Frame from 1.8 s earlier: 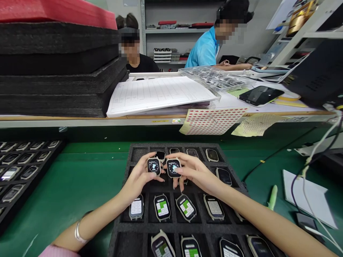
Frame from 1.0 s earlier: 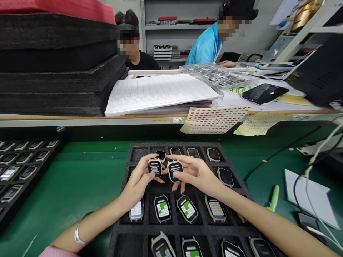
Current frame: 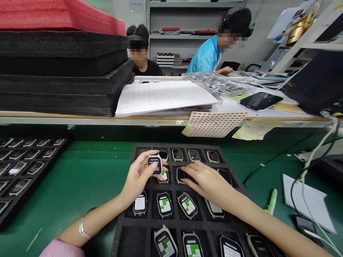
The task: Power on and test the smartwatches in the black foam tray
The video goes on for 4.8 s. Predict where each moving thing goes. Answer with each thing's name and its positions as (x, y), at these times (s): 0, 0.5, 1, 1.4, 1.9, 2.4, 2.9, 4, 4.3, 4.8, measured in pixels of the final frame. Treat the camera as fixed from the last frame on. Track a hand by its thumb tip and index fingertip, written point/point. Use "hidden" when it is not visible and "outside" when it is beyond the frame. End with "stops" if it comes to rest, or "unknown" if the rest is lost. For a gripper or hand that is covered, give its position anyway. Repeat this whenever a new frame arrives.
silver smartwatch: (155, 165) (148, 158) (146, 156) stops
silver smartwatch: (163, 155) (163, 155) (165, 155) (171, 152) (173, 157) (173, 165) (173, 166) (173, 166) (173, 168) (172, 165)
silver smartwatch: (182, 176) (182, 175) (185, 167) (193, 167) (196, 166) (194, 168) (192, 169) (191, 172) stops
left hand: (157, 162)/(158, 152) (156, 165)/(152, 146) (167, 155)/(163, 157) (178, 153)/(174, 155) (182, 158)/(178, 150) (180, 169)/(180, 153) (178, 170)/(181, 156) (181, 170)/(183, 156) (181, 172)/(184, 159) (181, 170)/(181, 157)
right hand: (184, 176)/(182, 172) (178, 177)/(179, 176) (188, 163)/(178, 151) (198, 166)/(187, 151) (204, 165)/(191, 149) (201, 167)/(188, 155) (197, 169)/(186, 155) stops

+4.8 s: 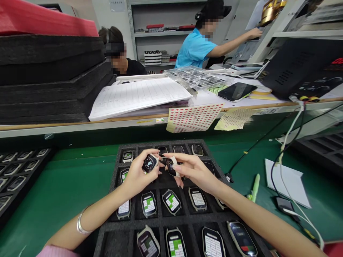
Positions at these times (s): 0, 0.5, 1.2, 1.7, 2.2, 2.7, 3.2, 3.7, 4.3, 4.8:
silver smartwatch: (150, 163) (150, 164) (152, 160) (152, 161) (146, 155) (146, 155) (147, 150) (152, 155) hidden hidden
silver smartwatch: (171, 166) (171, 168) (174, 160) (176, 164) (165, 169) (167, 175) stops
silver smartwatch: hidden hidden (187, 173) (186, 172) (185, 170) (184, 169) (185, 171) (199, 165) (204, 146) (204, 149)
silver smartwatch: (162, 151) (162, 151) (162, 151) (162, 151) (162, 151) (162, 151) (162, 151) (162, 151) (167, 153) (170, 148)
left hand: (160, 166)/(160, 153) (160, 166)/(159, 153) (154, 166)/(155, 150) (153, 162)/(156, 151) (148, 154)/(147, 145) (151, 155)/(148, 146) (156, 157)/(149, 138) (156, 159)/(156, 149) (174, 152)/(170, 152) (178, 138)/(179, 138)
right hand: (173, 165)/(163, 152) (173, 166)/(163, 154) (176, 159)/(168, 146) (174, 161)/(167, 147) (166, 177)/(159, 160) (180, 166)/(178, 162) (183, 172)/(182, 164) (194, 160)/(192, 159) (201, 144)/(192, 133) (203, 148)/(190, 138)

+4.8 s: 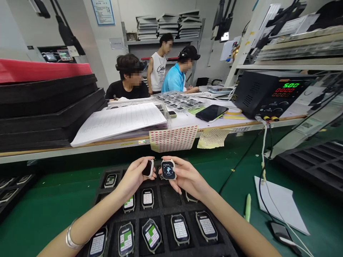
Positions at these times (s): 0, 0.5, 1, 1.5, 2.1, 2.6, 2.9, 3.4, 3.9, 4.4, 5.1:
silver smartwatch: (168, 169) (165, 170) (165, 171) (168, 172) (169, 177) (171, 179) (173, 179) (169, 174) (166, 175) (166, 174) (172, 197)
silver smartwatch: (148, 168) (148, 171) (150, 175) (150, 174) (150, 175) (146, 177) (144, 176) (149, 174) (148, 175) (147, 175) (148, 182)
left hand: (152, 158)/(156, 158) (154, 172)/(152, 157) (155, 178)/(157, 164) (153, 175)/(156, 160) (155, 176)/(157, 162) (157, 174)/(155, 164) (156, 174)/(152, 162) (153, 175)/(153, 162) (149, 176)/(151, 164) (149, 175)/(150, 163) (156, 183)/(155, 174)
right hand: (173, 168)/(163, 158) (170, 170)/(161, 159) (168, 172)/(160, 163) (171, 171)/(163, 162) (174, 176)/(164, 166) (176, 180)/(166, 169) (177, 180)/(166, 168) (172, 171)/(162, 160) (167, 174)/(160, 160) (165, 179)/(160, 159) (191, 191)/(190, 191)

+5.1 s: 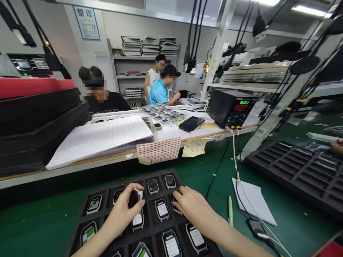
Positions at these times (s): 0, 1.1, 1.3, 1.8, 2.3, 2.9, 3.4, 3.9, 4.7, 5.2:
silver smartwatch: (177, 206) (154, 187) (155, 187) (156, 190) stops
left hand: (144, 198)/(143, 188) (145, 192)/(144, 179) (145, 192)/(143, 181) (144, 200)/(147, 187) (144, 198)/(146, 187) (144, 198)/(145, 186) (143, 197)/(144, 186) (142, 197)/(144, 187) (138, 195)/(142, 180) (138, 193)/(141, 180)
right hand: (178, 201)/(177, 201) (157, 188)/(147, 175) (159, 184)/(148, 174) (160, 189)/(148, 178) (161, 192)/(149, 179) (160, 192)/(149, 179) (159, 192)/(149, 180) (159, 192)/(149, 179) (157, 190)/(150, 174) (155, 194)/(149, 175)

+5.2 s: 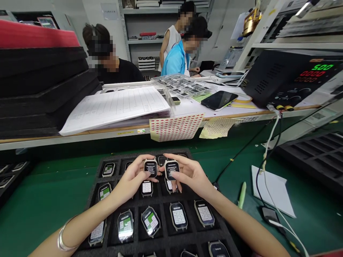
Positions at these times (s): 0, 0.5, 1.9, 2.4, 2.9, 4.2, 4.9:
silver smartwatch: (172, 170) (191, 184) stops
silver smartwatch: (161, 160) (161, 160) hidden hidden hidden (157, 177) (158, 175)
silver smartwatch: (185, 158) (185, 158) (195, 157) (193, 169) (189, 177) (178, 171) (180, 171)
left hand: (151, 170)/(155, 158) (156, 167)/(157, 157) (171, 164)/(168, 166) unknown
right hand: (169, 174)/(164, 153) (192, 191)/(184, 176) (193, 156)/(186, 156) (191, 185)/(178, 155) (198, 183)/(177, 158) (181, 172)/(169, 157) (184, 172)/(170, 157)

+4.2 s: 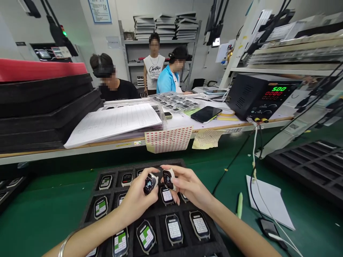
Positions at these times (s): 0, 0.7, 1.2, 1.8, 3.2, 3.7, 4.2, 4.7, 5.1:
silver smartwatch: (150, 184) (151, 182) (150, 183) (149, 183) (149, 179) (149, 182) (144, 181) stops
left hand: (156, 186)/(160, 171) (156, 185)/(159, 170) (156, 185)/(159, 171) (157, 184)/(158, 171) (150, 182)/(153, 169) (153, 182)/(155, 172) (154, 185)/(150, 173) (148, 187)/(148, 177) (147, 188)/(151, 178)
right hand: (171, 178)/(161, 166) (173, 178)/(162, 165) (172, 177)/(162, 164) (172, 179)/(162, 165) (173, 176)/(164, 162) (175, 174)/(165, 161) (172, 177)/(164, 161) (170, 177)/(162, 163) (167, 172)/(160, 162)

